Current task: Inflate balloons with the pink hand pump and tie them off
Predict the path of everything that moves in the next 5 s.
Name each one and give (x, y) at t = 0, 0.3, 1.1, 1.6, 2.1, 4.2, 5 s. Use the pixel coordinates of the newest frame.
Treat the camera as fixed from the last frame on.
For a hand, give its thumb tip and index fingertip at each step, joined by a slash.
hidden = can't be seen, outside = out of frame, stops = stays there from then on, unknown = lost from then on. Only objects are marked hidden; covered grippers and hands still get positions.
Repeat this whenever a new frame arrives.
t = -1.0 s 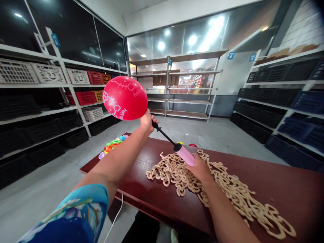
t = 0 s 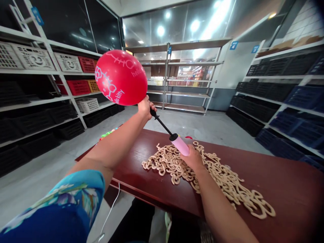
red Hello Kitty balloon: (121, 78) (142, 97) (124, 87) (141, 99) (123, 96) (178, 126) (188, 122)
pink hand pump: (180, 144) (179, 145) (181, 145) (179, 143) (181, 145) (207, 165) (207, 165)
left hand: (149, 95)/(147, 103) (163, 110)/(162, 119) (150, 99)/(150, 107) (163, 111)/(162, 119) (151, 105)/(150, 113) (167, 142)/(166, 140) (171, 142)/(169, 143)
right hand: (182, 154)/(185, 147) (182, 154)/(185, 149) (182, 154)/(186, 149) (183, 154)/(186, 148) (182, 154)/(187, 148) (163, 144)/(165, 137) (173, 137)/(168, 138)

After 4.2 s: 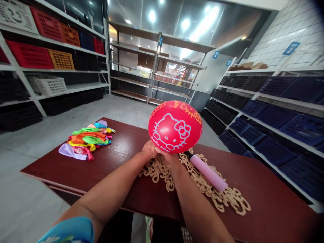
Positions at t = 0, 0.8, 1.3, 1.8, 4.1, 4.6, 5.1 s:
red Hello Kitty balloon: (175, 127) (189, 125) (158, 114) (151, 115) (169, 122) (188, 131) (183, 128)
beige curved balloon tie: hidden hidden hidden (166, 148) (161, 142) stops
left hand: (161, 143)/(160, 142) (168, 145)/(166, 147) (149, 128)/(149, 132) (145, 126)/(147, 131) (157, 136)/(153, 139) (165, 142)/(160, 143) (164, 142)/(161, 145)
right hand: (158, 147)/(160, 138) (171, 141)/(164, 141) (145, 158)/(145, 155) (169, 140)/(169, 142) (164, 140)/(160, 145) (164, 141)/(158, 140) (163, 141)/(163, 143)

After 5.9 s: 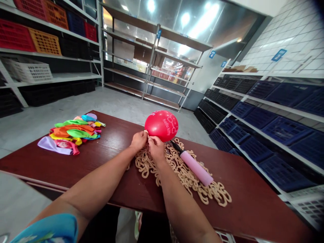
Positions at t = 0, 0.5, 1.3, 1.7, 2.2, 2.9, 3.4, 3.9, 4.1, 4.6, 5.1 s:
red Hello Kitty balloon: (161, 126) (159, 124) (158, 122) (158, 119) (158, 122) (156, 122) (151, 125) (152, 121) (161, 123) (162, 116) (168, 122)
beige curved balloon tie: (148, 135) (151, 135) (155, 137) (152, 135) (152, 136) (156, 138) (160, 141) (157, 137) (154, 137) (158, 127) (161, 133)
left hand: (146, 131)/(147, 139) (152, 133)/(152, 140) (154, 136)/(154, 142) (153, 135)/(154, 140) (152, 134)/(153, 140) (156, 137)/(154, 143) (158, 145)/(152, 147) (155, 136)/(154, 144) (153, 135)/(151, 140) (157, 127)/(155, 132) (136, 127)/(136, 126)
right hand: (150, 138)/(148, 139) (156, 138)/(152, 137) (157, 138)/(157, 139) (156, 138)/(155, 138) (155, 137)/(153, 136) (160, 135)/(160, 138) (163, 136)/(162, 137) (162, 137)/(161, 138) (157, 138)/(156, 139) (152, 141)/(151, 142) (151, 141)/(151, 143)

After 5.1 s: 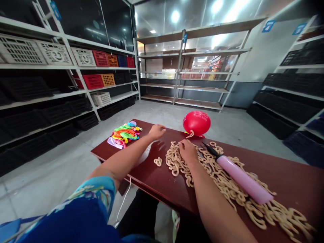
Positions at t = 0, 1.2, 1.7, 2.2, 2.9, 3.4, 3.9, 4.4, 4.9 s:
pink hand pump: (240, 177) (240, 177) (240, 177) (240, 177) (240, 177) (217, 159) (194, 157) (188, 152) (183, 146)
green balloon: hidden (153, 137) (180, 137) (183, 134) (163, 135) (164, 135) (163, 134) (163, 135) (155, 135)
left hand: (165, 130)/(166, 129) (148, 132)/(150, 132) (171, 129)/(172, 132) unknown
right hand: (181, 143)/(181, 144) (173, 144)/(172, 142) (180, 139)/(180, 141) (182, 138)/(182, 136) (196, 145)/(198, 141) (225, 171)/(226, 159) (203, 168)/(202, 156) (196, 163)/(195, 150) (190, 156)/(192, 144)

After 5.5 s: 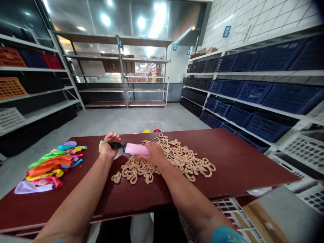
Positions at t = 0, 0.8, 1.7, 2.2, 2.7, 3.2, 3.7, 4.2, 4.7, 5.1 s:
pink hand pump: (135, 148) (144, 143) (147, 141) (149, 140) (150, 139) (150, 140) (148, 141) (149, 140) (145, 142) (149, 141)
green balloon: (101, 145) (64, 98) (78, 90) (100, 95) (72, 74) (94, 93) (77, 84) (91, 86) (86, 89) (55, 65)
left hand: (113, 139)/(111, 134) (96, 106)/(90, 106) (110, 106)/(105, 105) (125, 112)/(121, 111) (111, 99)/(106, 99) (123, 111)/(119, 111) (112, 106)/(107, 106) (121, 109)/(117, 108) (118, 109)/(113, 111) (103, 97)/(98, 97)
right hand: (140, 156)/(145, 147) (145, 152)/(148, 144) (145, 150)/(150, 142) (145, 151)/(149, 144) (147, 148)/(151, 141) stops

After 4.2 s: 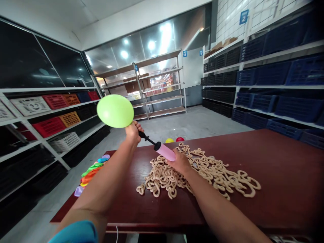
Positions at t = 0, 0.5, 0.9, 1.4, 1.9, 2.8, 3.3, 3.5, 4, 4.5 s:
green balloon: (115, 111) (112, 114) (94, 104) (125, 119) (96, 107) (84, 95) (127, 113) (117, 111) (90, 104) (117, 110)
left hand: (139, 125)/(135, 125) (136, 126)/(133, 127) (124, 118)/(121, 119) (145, 131)/(142, 133) (128, 121)/(124, 122) (122, 116)/(118, 116) (148, 130)/(144, 132) (141, 127)/(138, 128) (128, 121)/(123, 122) (143, 128)/(139, 130)

